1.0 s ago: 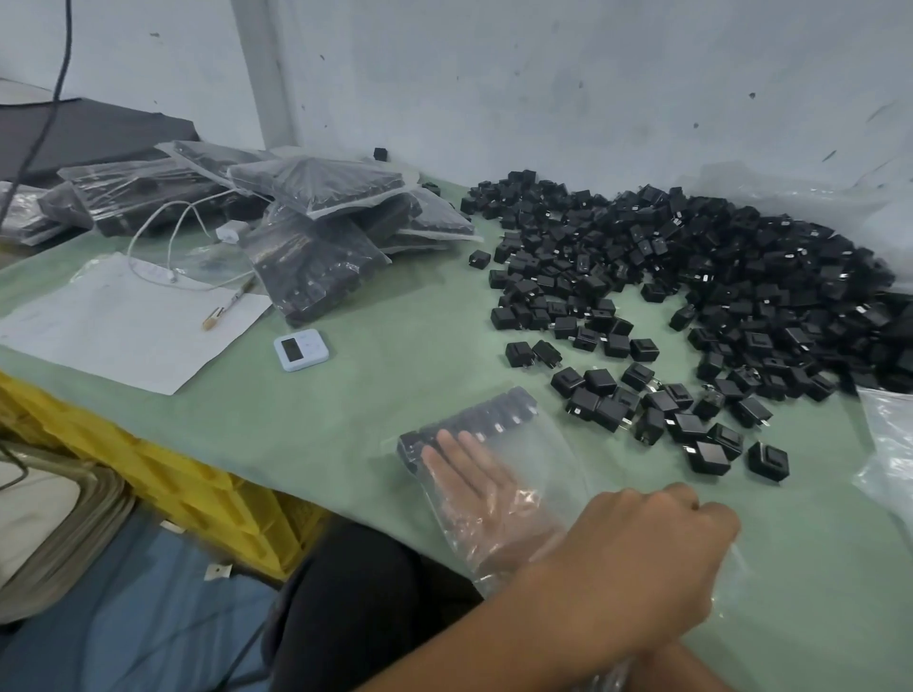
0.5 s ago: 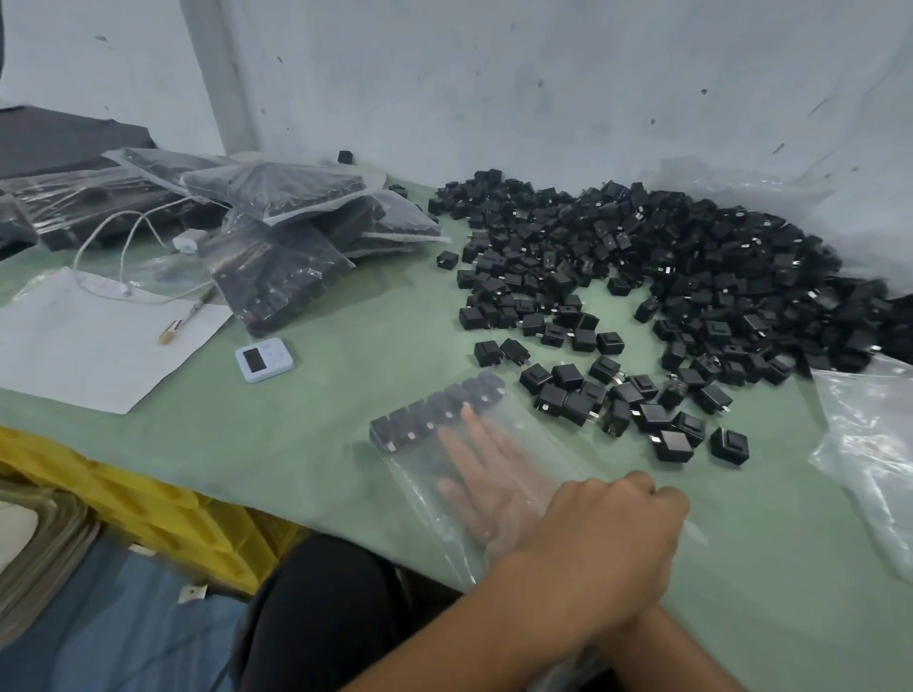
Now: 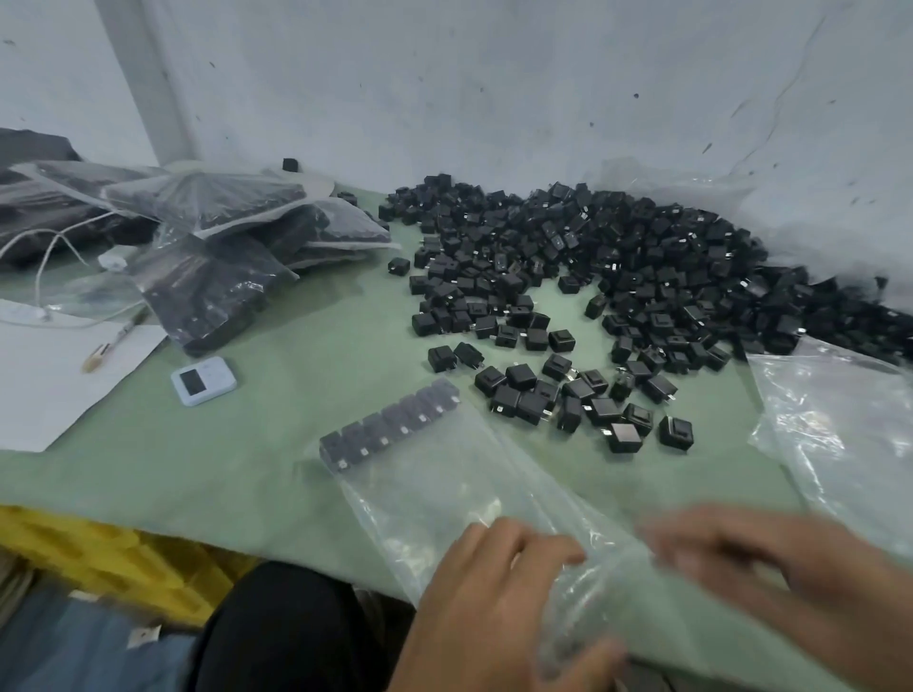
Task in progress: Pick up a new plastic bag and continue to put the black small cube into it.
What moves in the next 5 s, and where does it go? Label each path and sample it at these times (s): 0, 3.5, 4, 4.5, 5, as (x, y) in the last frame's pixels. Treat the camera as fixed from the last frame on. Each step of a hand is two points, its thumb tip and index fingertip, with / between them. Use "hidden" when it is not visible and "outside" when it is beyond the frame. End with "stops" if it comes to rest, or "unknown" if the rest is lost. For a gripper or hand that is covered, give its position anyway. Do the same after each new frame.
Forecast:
clear plastic zip bag: (471, 514) (480, 550) (485, 548) (480, 551) (476, 551)
small black cube: (531, 408) (531, 408) (531, 408) (531, 408) (542, 394)
left hand: (621, 624)/(601, 578) (335, 457)/(347, 432) (358, 461)/(346, 423) (356, 459)/(367, 433) (355, 459)/(362, 432)

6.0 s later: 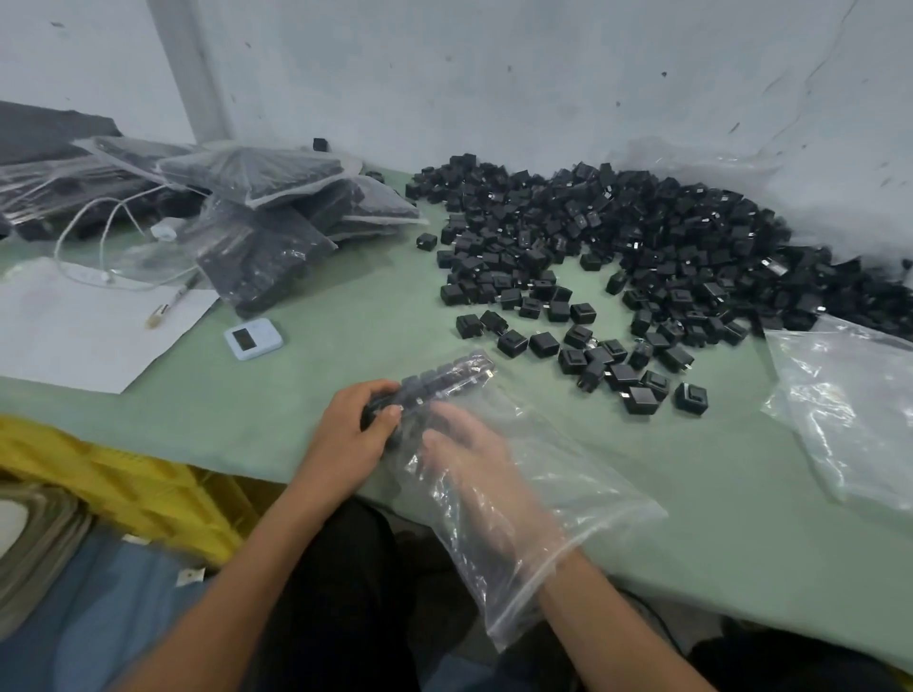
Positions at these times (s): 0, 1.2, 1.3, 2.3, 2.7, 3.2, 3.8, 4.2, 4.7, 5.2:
small black cube: (655, 384) (655, 384) (655, 384) (655, 384) (655, 384) (655, 384) (655, 384) (651, 407) (583, 601) (452, 421)
left hand: (394, 407)/(397, 385) (394, 412)/(394, 379) (396, 414)/(389, 379) (408, 401)/(391, 366) (408, 401)/(395, 365) (409, 400)/(404, 362) stops
right hand: (427, 435)/(409, 416) (418, 427)/(409, 404) (421, 422)/(413, 405) (424, 431)/(419, 402) (439, 425)/(439, 394) (431, 418)/(457, 370) (671, 417)/(650, 404) (644, 420)/(641, 397) (588, 591)/(559, 571) (448, 434)/(440, 405)

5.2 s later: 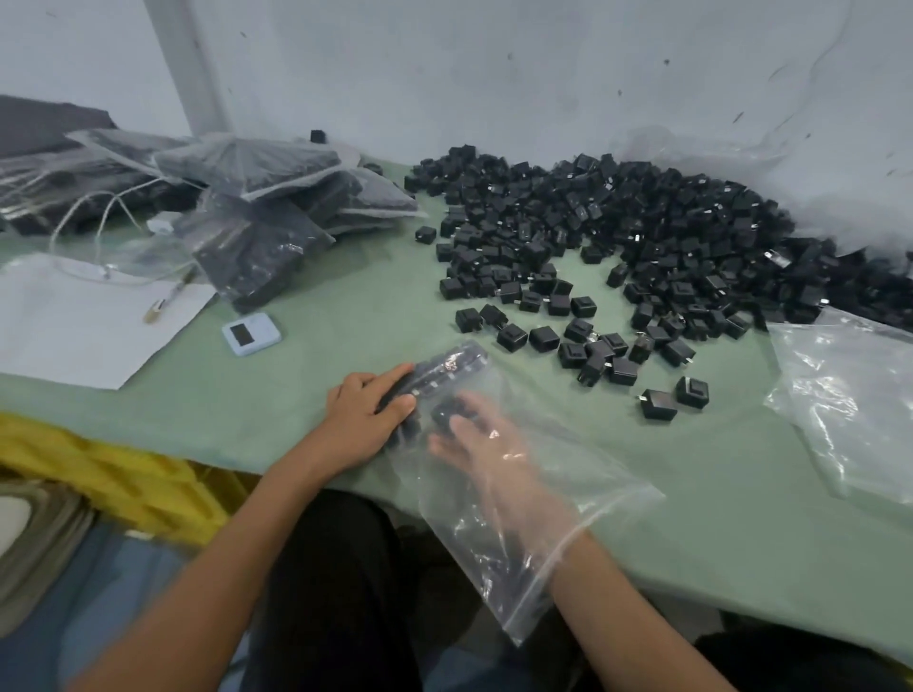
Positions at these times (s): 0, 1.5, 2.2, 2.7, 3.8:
small black cube: (451, 415) (431, 416) (435, 416) hidden hidden
small black cube: (658, 405) (658, 405) (658, 405) (658, 405) (696, 619)
left hand: (405, 393)/(405, 361) (387, 374)/(393, 378) (423, 376)/(406, 389) (427, 393)/(402, 371) (423, 395)/(402, 370)
right hand: (447, 428)/(439, 399) (396, 429)/(423, 390) (426, 421)/(425, 394) (467, 475)/(445, 465) (691, 629)/(669, 605)

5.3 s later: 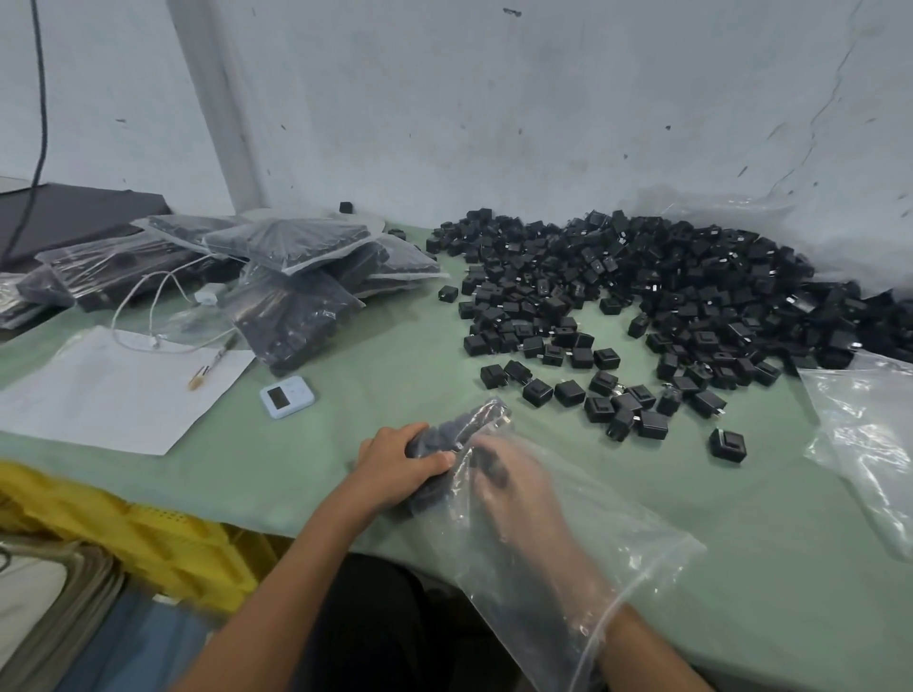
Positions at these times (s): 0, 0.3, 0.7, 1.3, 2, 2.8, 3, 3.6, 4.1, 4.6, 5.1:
small black cube: (621, 425) (621, 425) (621, 425) (621, 425) (621, 425) (626, 427) (710, 442) (577, 557) (504, 445) (513, 455) (506, 454)
left hand: (450, 453)/(430, 427) (450, 453)/(429, 425) (451, 454)/(436, 416) (465, 438)/(444, 425) (461, 436)/(441, 426) (460, 436)/(440, 425) (461, 436)/(441, 426) (463, 436)/(442, 426) (463, 436)/(442, 426) (462, 436)/(443, 426) (472, 430)/(465, 403)
right hand: (474, 467)/(470, 444) (470, 471)/(468, 447) (484, 465)/(471, 443) (481, 463)/(467, 452) (594, 596)/(570, 595) (614, 434)/(623, 422) (703, 441)/(696, 422) (572, 578)/(553, 546) (499, 447)/(509, 430) (487, 464)/(486, 437) (486, 458)/(487, 455)

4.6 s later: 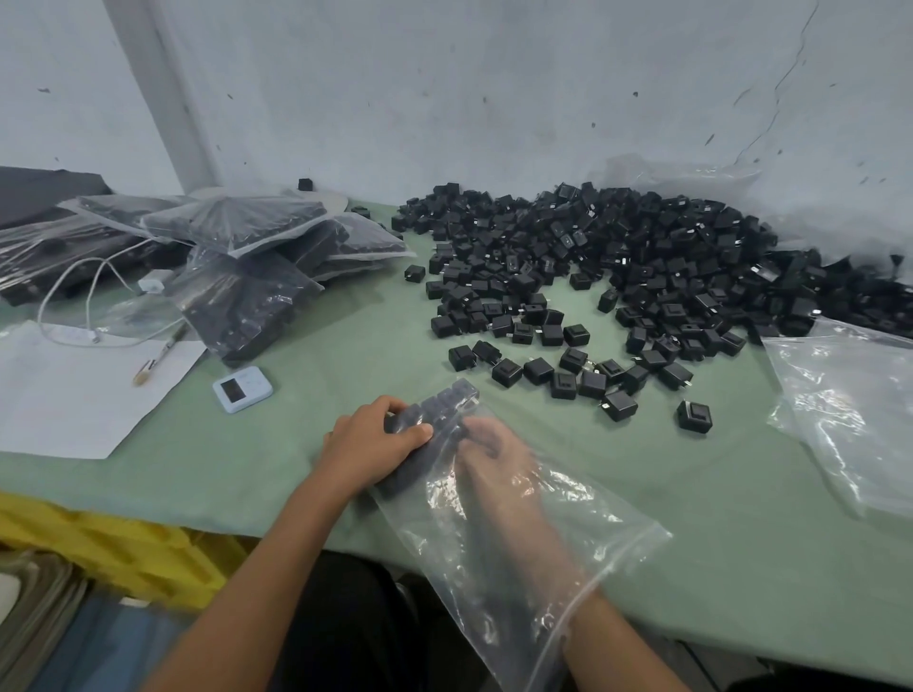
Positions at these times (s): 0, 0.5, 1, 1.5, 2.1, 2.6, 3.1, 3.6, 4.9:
clear plastic zip bag: (509, 524) (508, 522) (504, 520) (507, 519) (508, 524) (510, 522) (493, 510) stops
small black cube: (619, 405) (619, 405) (619, 405) (617, 403) (723, 656) (490, 469) (487, 432) (481, 432) (472, 438)
left hand: (429, 422)/(409, 411) (439, 414)/(432, 387) (450, 408)/(427, 380) (449, 408)/(428, 382) (449, 410)/(429, 381) (448, 408)/(430, 382) (447, 409)/(429, 382) (446, 409)/(429, 384) (464, 393)/(434, 387)
right hand: (456, 449)/(453, 421) (454, 442)/(456, 439) (552, 609)/(518, 580) (626, 408)/(601, 387) (728, 670)/(683, 643) (495, 485)/(487, 461) (478, 435)/(482, 410) (469, 431)/(465, 409) (466, 446)/(464, 401)

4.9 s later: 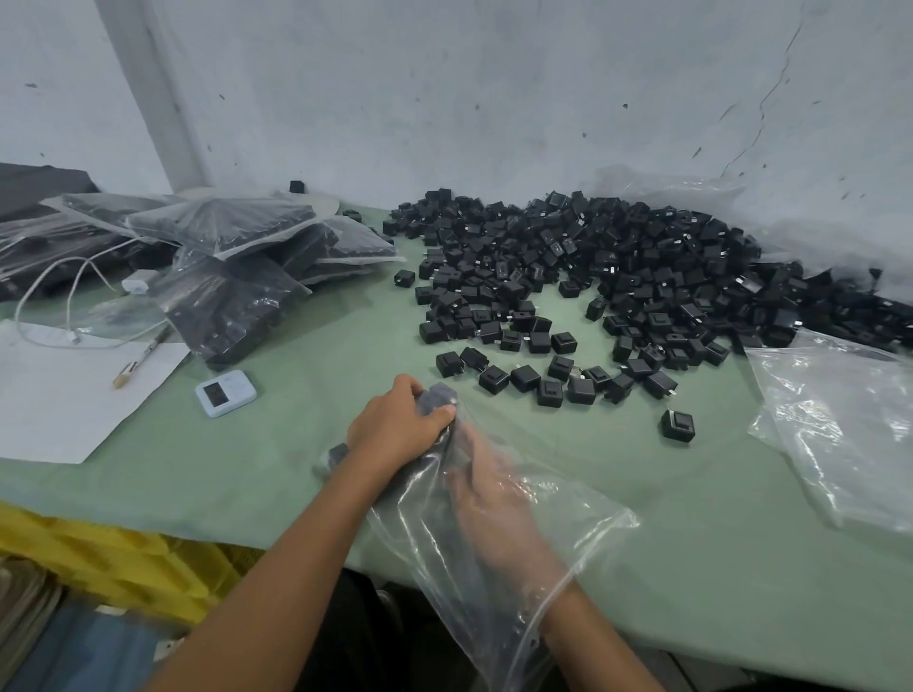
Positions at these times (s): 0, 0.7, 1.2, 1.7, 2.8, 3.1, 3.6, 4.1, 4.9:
clear plastic zip bag: (482, 521) (474, 521) (479, 523) (477, 529) (468, 518) (464, 513) (482, 523) (484, 514) (485, 528)
small black cube: (678, 425) (678, 425) (671, 423) (677, 660) (477, 434) (480, 438) (475, 435) stops
right hand: (451, 454)/(449, 408) (525, 550)/(504, 497) (661, 425)/(662, 404) outside/(647, 618) (471, 437)/(463, 434) (473, 444)/(480, 432) (474, 450)/(475, 426) (477, 445)/(463, 422) (485, 457)/(473, 444)

